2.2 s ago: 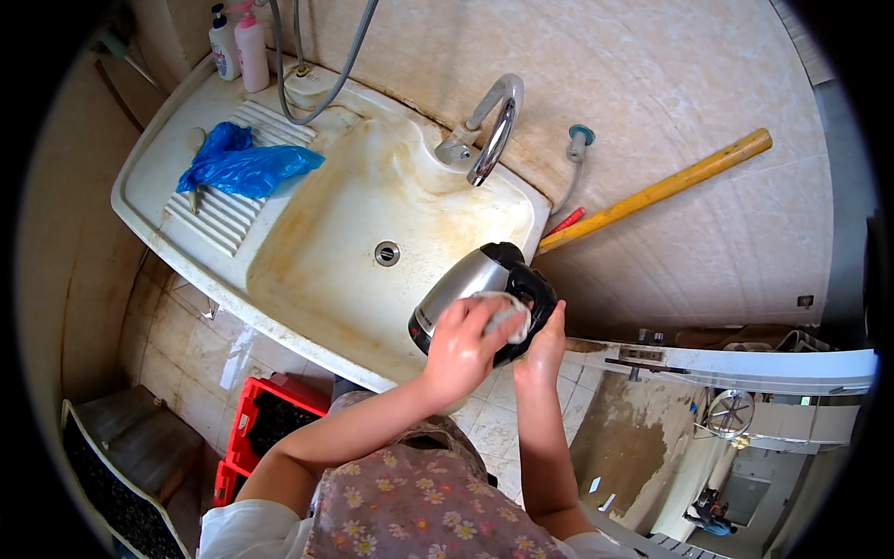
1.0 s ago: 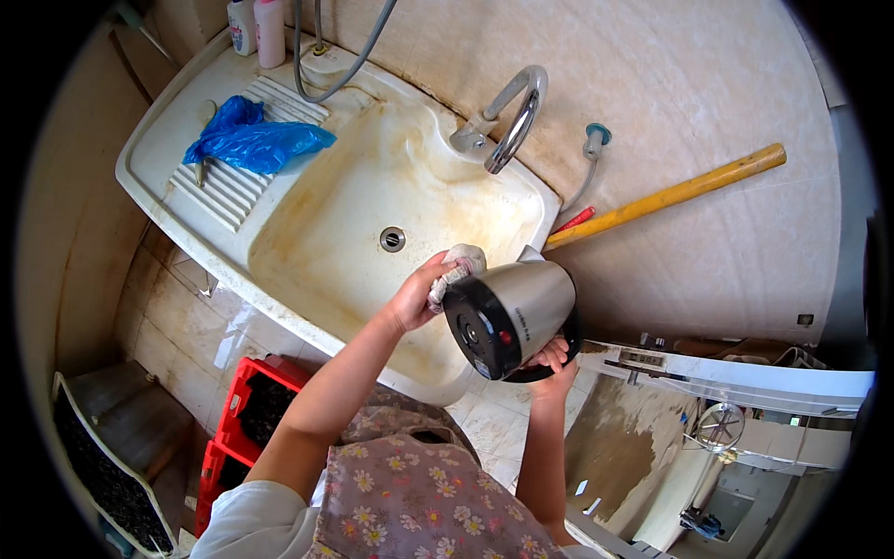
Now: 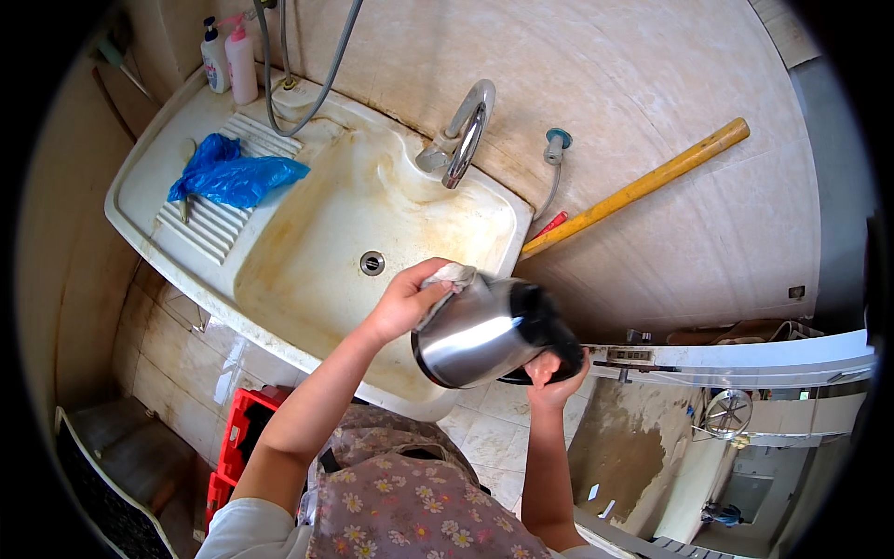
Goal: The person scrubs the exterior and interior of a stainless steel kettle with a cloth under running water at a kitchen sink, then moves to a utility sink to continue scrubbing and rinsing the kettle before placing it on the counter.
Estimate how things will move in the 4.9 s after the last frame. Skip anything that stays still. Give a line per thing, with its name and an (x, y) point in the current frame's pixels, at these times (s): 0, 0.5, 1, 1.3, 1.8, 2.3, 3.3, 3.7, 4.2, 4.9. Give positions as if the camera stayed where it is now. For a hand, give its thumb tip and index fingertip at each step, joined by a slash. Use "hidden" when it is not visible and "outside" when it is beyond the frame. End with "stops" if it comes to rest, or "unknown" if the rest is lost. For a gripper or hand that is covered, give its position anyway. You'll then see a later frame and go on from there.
stainless steel kettle with black handle and lid: (489, 333) (495, 349) (499, 353) (496, 352) (492, 358) (491, 351) (467, 343) (487, 371) (483, 351) (464, 367)
white cleaning cloth: (447, 282) (424, 281) (425, 294) (449, 312) (450, 332) (450, 306) (397, 314) (403, 320) (409, 327) (413, 341)
left hand: (446, 282)/(457, 271) (423, 290)/(419, 278) (446, 306)/(448, 291) (456, 326)/(449, 311) (439, 342)/(453, 328) (442, 334)/(457, 307) (388, 339)/(412, 322) (407, 320)/(422, 317) (399, 331)/(407, 325) (428, 338)/(422, 335)
right hand: (583, 350)/(554, 375) (573, 394)/(579, 371) (604, 385)/(572, 374) (595, 388)/(565, 382) (569, 386)/(555, 385) (575, 377)/(556, 381) (531, 348)/(519, 361) (533, 347)/(509, 367) (515, 383)/(513, 378) (489, 423)/(506, 409)

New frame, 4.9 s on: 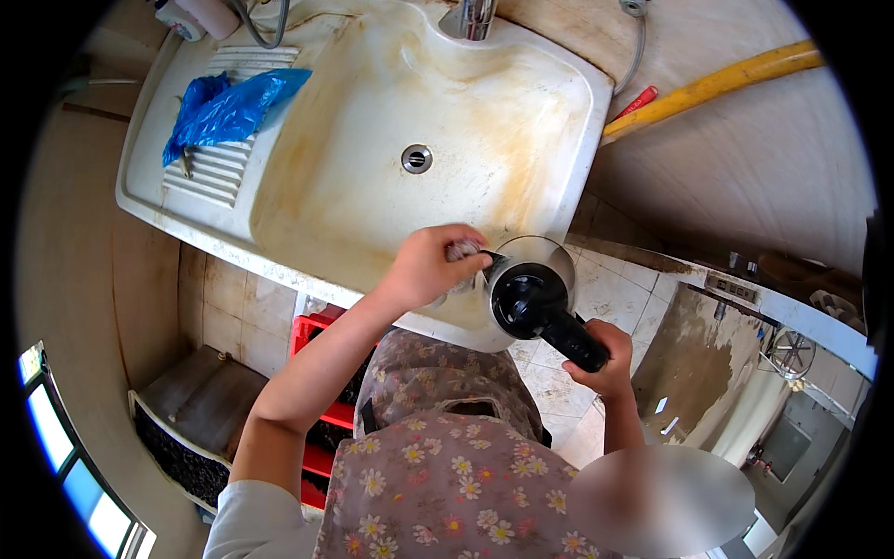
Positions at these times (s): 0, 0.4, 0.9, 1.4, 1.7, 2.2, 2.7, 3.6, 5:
stainless steel kettle with black handle and lid: (532, 289) (533, 286) (527, 297) (530, 297) (528, 297) (524, 298) (529, 300) (517, 289) (502, 288)
white cleaning cloth: (462, 260) (432, 212) (445, 285) (472, 262) (476, 265) (467, 261) (474, 267) (438, 292) (500, 292)
left hand: (481, 256)/(475, 251) (482, 258)/(476, 253) (468, 269)/(483, 267) (489, 274)/(486, 269) (490, 274)/(487, 270) (479, 269)/(476, 265) (487, 275)/(484, 270) (508, 315)/(521, 293) (491, 326)/(499, 313)
right hand: (559, 365)/(582, 347) (563, 359)/(585, 341) (565, 368)/(584, 344) (573, 378)/(589, 340) (542, 371)/(550, 323) (554, 388)/(592, 361) (540, 365)/(601, 315) (495, 326)/(534, 257) (511, 372)/(585, 288)

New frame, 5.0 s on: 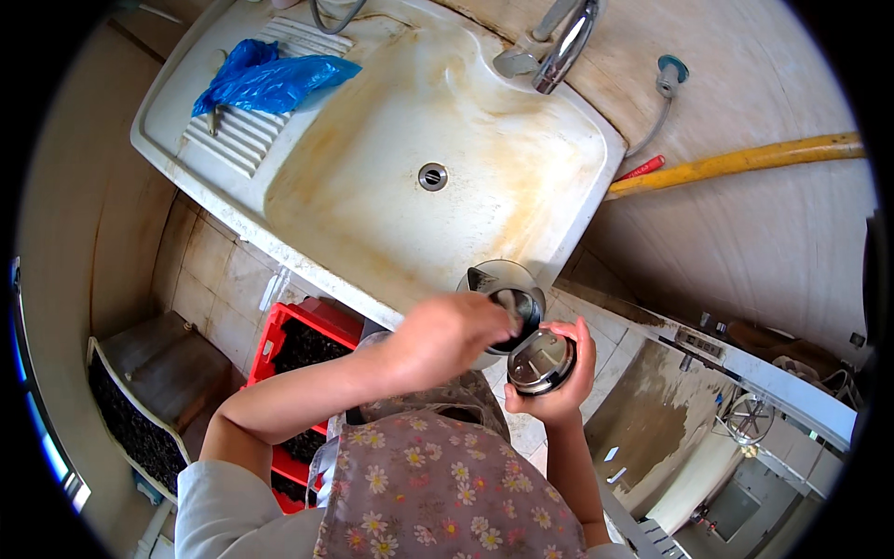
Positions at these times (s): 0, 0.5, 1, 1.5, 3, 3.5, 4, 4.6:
stainless steel kettle with black handle and lid: (508, 307) (507, 306) (501, 308) (479, 309) (558, 317) (586, 318) (587, 330) (585, 315)
white cleaning cloth: (506, 310) hidden hidden hidden hidden hidden (631, 372) (680, 276)
left hand: (493, 339)/(501, 329) (476, 339)/(495, 326) (464, 334)/(458, 334) (440, 340)/(433, 341) (568, 352)/(560, 352) (589, 361)/(578, 362) (640, 370)/(624, 365) (724, 265)/(686, 253)
right hand: (502, 384)/(581, 318) (509, 375)/(551, 330) (503, 369)/(515, 339) (474, 360)/(491, 335) (551, 372)/(574, 348) (586, 383)/(615, 365) (618, 383)/(655, 370) (607, 383)/(648, 362)

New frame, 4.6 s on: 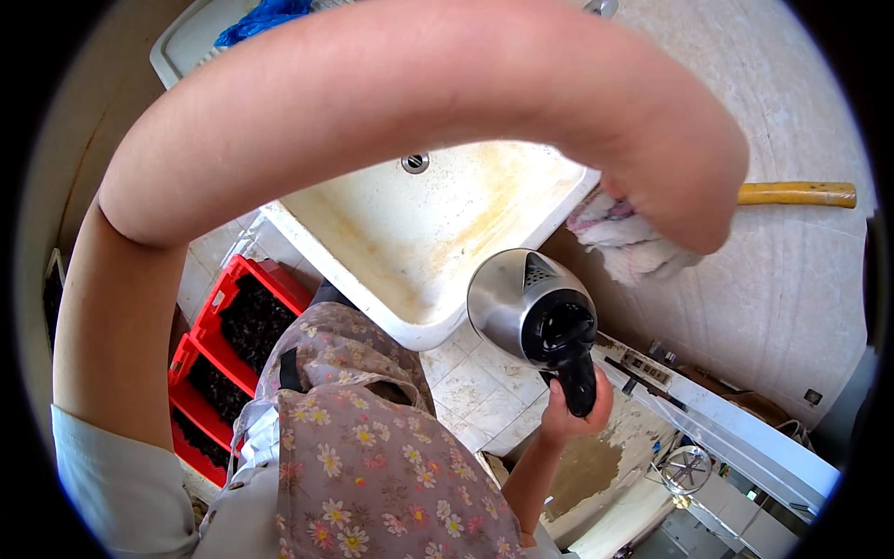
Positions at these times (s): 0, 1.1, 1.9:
stainless steel kettle with black handle and lid: (535, 309) (509, 276) (499, 297)
left hand: (676, 232)/(639, 216) (500, 361)/(543, 354) (462, 297)/(475, 287)
right hand: (548, 379)/(592, 368) (515, 341)/(558, 328) (475, 346)/(477, 336)

